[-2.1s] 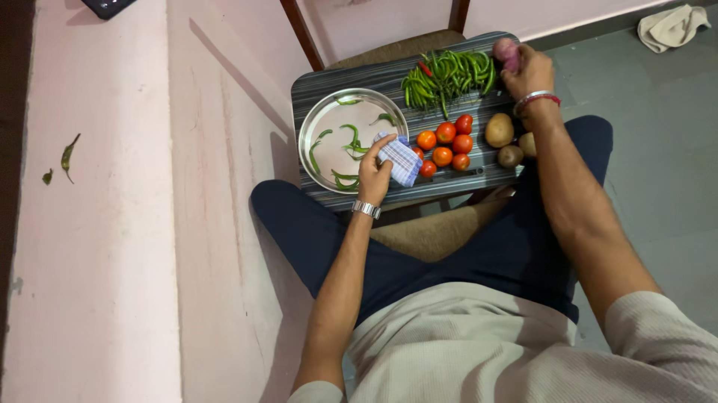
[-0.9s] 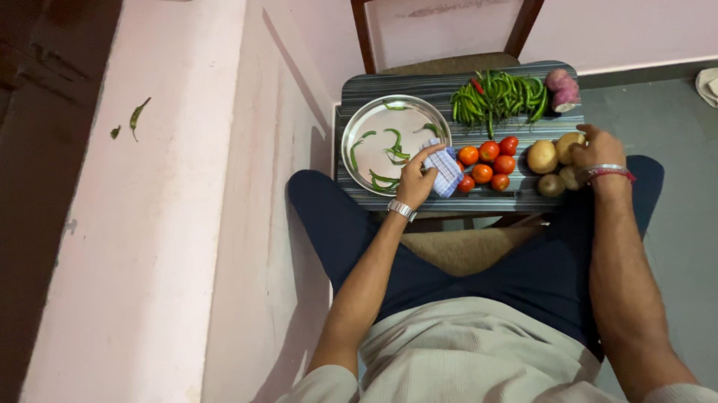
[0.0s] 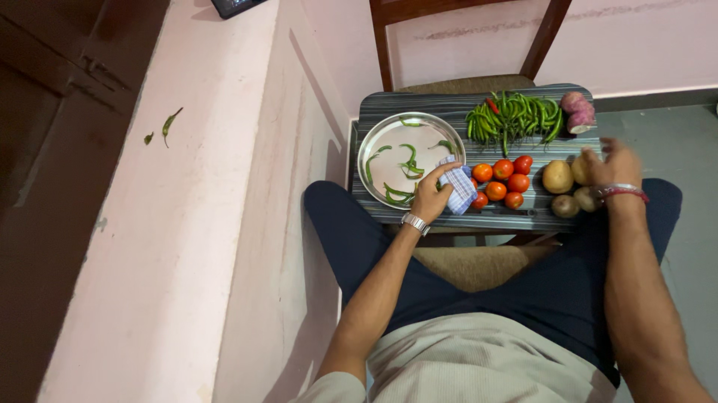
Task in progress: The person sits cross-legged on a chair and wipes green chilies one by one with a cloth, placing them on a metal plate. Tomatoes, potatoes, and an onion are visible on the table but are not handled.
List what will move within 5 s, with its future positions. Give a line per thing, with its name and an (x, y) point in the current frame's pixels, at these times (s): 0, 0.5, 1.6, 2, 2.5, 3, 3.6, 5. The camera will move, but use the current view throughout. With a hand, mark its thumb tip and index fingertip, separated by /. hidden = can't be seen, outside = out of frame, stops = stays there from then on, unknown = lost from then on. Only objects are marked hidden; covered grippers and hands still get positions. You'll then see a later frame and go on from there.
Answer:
blue and white checked cloth: (460, 187) (465, 190) (464, 185) (465, 184) (473, 181) (481, 168) (482, 168) (477, 185)
green chili: hidden hidden (444, 168) (452, 184) (453, 184) (467, 185) (466, 184) (464, 190)
left hand: (449, 185)/(459, 164) (459, 180)/(454, 152) (437, 171)/(440, 166) (451, 186)/(459, 182) (448, 184)/(458, 172) (457, 191)/(470, 180) (461, 191)/(469, 183) (465, 194)/(473, 187)
right hand: (584, 149)/(603, 139) (473, 173)/(470, 161) (463, 180)/(464, 167) (466, 183)/(464, 168) (473, 180)/(471, 167) (481, 174)/(480, 159) (482, 173)/(481, 161) (475, 185)/(475, 170)

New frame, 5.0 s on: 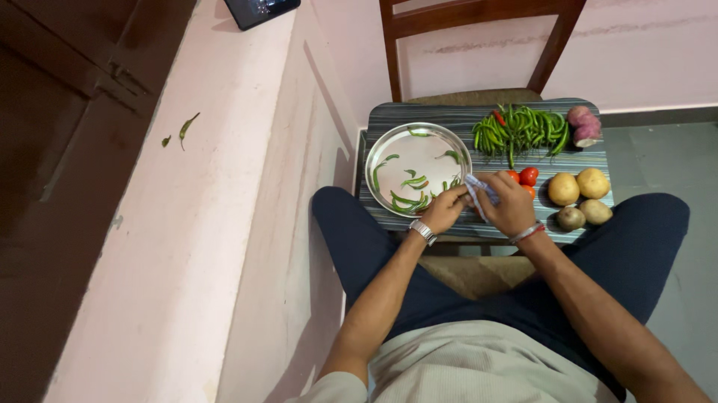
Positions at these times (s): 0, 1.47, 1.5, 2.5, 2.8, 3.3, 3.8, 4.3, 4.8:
blue and white checked cloth: (479, 190) (497, 183) (495, 183) (470, 212) (469, 213) (470, 214) (475, 198) stops
green chili: (467, 196) (468, 176) (467, 177) (548, 129) (573, 104) (571, 113) hidden hidden hidden
left hand: (468, 200)/(476, 193) (457, 185)/(470, 183) (457, 185)/(470, 184) (477, 199)/(480, 199) (474, 195)/(480, 199) (474, 195)/(479, 200) (472, 198)/(471, 189) stops
right hand: (477, 191)/(477, 176) (493, 179)/(496, 165) (492, 180)/(496, 165) (549, 130)/(549, 127) (577, 102)/(579, 102) (571, 107)/(577, 107) (500, 158)/(501, 164) (576, 107)/(577, 103) (579, 118)/(584, 105)

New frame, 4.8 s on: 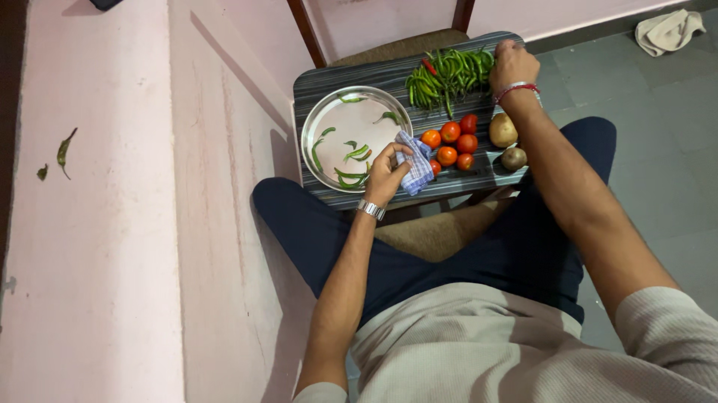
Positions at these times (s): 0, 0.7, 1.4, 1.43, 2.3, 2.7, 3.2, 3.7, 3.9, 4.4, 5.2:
blue and white checked cloth: (415, 163) (415, 163) (418, 145) (421, 143) (420, 153) (401, 162) (412, 149) (414, 152) (416, 156) (416, 160) (418, 147)
left hand: (411, 164)/(411, 155) (411, 165)/(411, 155) (388, 159)/(382, 136) (382, 156)/(375, 134) (400, 158)/(400, 153) (401, 162)/(404, 159) (397, 159)/(403, 148) (402, 157)/(407, 148) (399, 151)/(405, 152) (396, 154)/(400, 153) (406, 161)/(409, 164)
right hand: (502, 60)/(505, 46) (493, 55)/(496, 57) (416, 145)/(413, 138) (420, 144)/(417, 136) (411, 151)/(416, 137) (404, 166)/(392, 150) (417, 154)/(408, 135) (416, 154)/(408, 135) (413, 153)/(409, 139) (415, 159)/(406, 144) (419, 149)/(413, 134)

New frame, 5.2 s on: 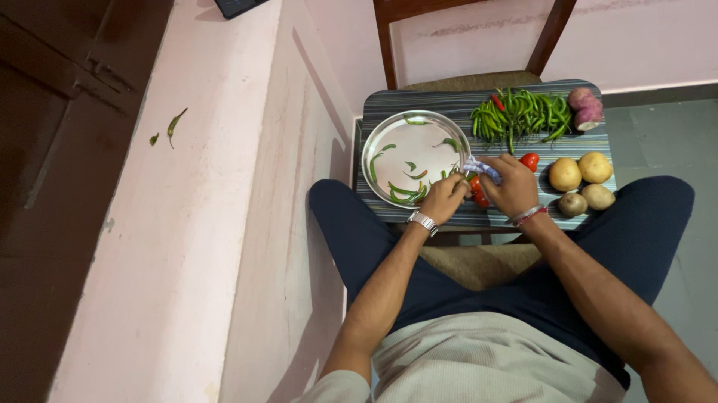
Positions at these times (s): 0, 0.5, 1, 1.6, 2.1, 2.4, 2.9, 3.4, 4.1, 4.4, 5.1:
blue and white checked cloth: (482, 171) (482, 167) (488, 184) (490, 183) (478, 184) (486, 172) (485, 174) (478, 182) (475, 188) (478, 178) (477, 191)
green chili: (466, 179) (465, 176) (463, 179) (457, 180) (458, 183) (461, 183) (458, 182) (454, 183) (451, 174) (456, 182) (474, 171)
left hand: (464, 183)/(467, 187) (461, 180)/(466, 184) (462, 181)/(466, 186) (465, 183)/(466, 177) (471, 190)/(466, 180) (469, 190)/(466, 178) (468, 187)/(467, 175) (465, 186)/(466, 179) (455, 176)/(458, 172) (466, 188)/(468, 177) (464, 180)/(470, 178)
right hand: (482, 173)/(480, 158) (484, 174)/(480, 158) (483, 177)/(477, 170) (488, 174)/(482, 166) (480, 186)/(474, 170) (489, 175)/(485, 161) (486, 176)/(484, 162) (479, 182)/(474, 167) (472, 186)/(466, 172) (478, 181)/(475, 166) (472, 182)/(475, 159)

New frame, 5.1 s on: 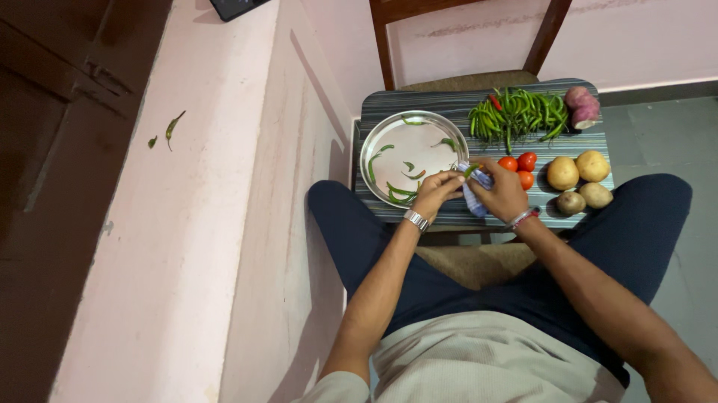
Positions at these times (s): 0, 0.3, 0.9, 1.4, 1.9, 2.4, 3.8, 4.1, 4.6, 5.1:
blue and white checked cloth: (475, 190) (466, 201) (463, 194) (460, 197) (461, 195) (469, 188) (485, 171) (478, 172) (459, 179) (458, 177)
green chili: (471, 170) (464, 174) (510, 140) (571, 98) hidden hidden hidden hidden hidden hidden
green chili: hidden hidden hidden hidden hidden hidden (433, 165) (438, 163) (445, 184) (449, 182)
left hand: (461, 179)/(467, 177) (457, 179)/(462, 179) (454, 167)/(462, 177) (453, 170)/(460, 179) (455, 172)/(460, 180) (454, 172)/(460, 173) (432, 161)/(436, 156) (434, 164)/(442, 156) (455, 188)/(460, 183) (453, 185)/(459, 183)
right hand: (469, 181)/(472, 158) (473, 177)/(472, 163) (502, 154)/(504, 144) (572, 96)/(579, 92) (574, 90)/(574, 95) (493, 145)/(495, 140) (486, 165)/(485, 158) (478, 166)/(477, 157) (463, 184)/(459, 168) (461, 183)/(458, 167)

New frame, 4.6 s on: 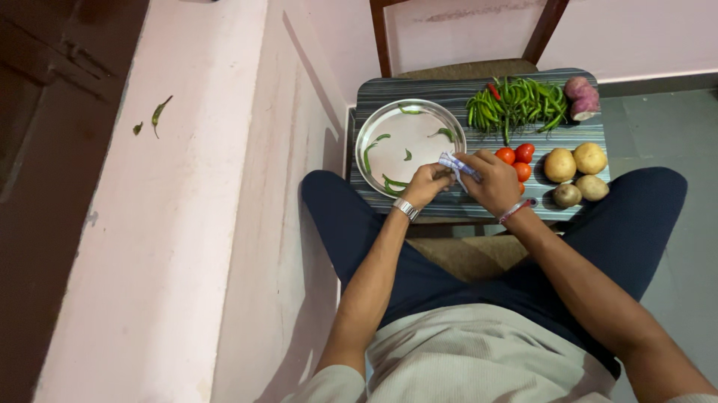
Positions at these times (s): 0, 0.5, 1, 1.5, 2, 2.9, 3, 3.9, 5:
blue and white checked cloth: (458, 168) (457, 166) (450, 171) (473, 154) (461, 158) (470, 164) (474, 161) (453, 176) (451, 180)
green chili: (442, 174) (447, 171) (451, 169) (456, 166) (456, 170) (456, 161) (457, 158) (483, 158) (571, 84)
left hand: (453, 177)/(457, 172) (451, 174)/(456, 173) (447, 170)/(452, 169) (453, 171)/(461, 169) (452, 174)/(457, 170) (446, 164)/(455, 159) (450, 168)/(459, 163) (450, 166)/(453, 159) (451, 168)/(454, 167)
right hand: (462, 173)/(458, 157) (460, 173)/(456, 156) (457, 179)/(450, 162) (476, 162)/(473, 144) (467, 167)/(463, 148) (471, 165)/(474, 146) (472, 162)/(476, 145) (469, 160)/(474, 149) (569, 88)/(576, 84)

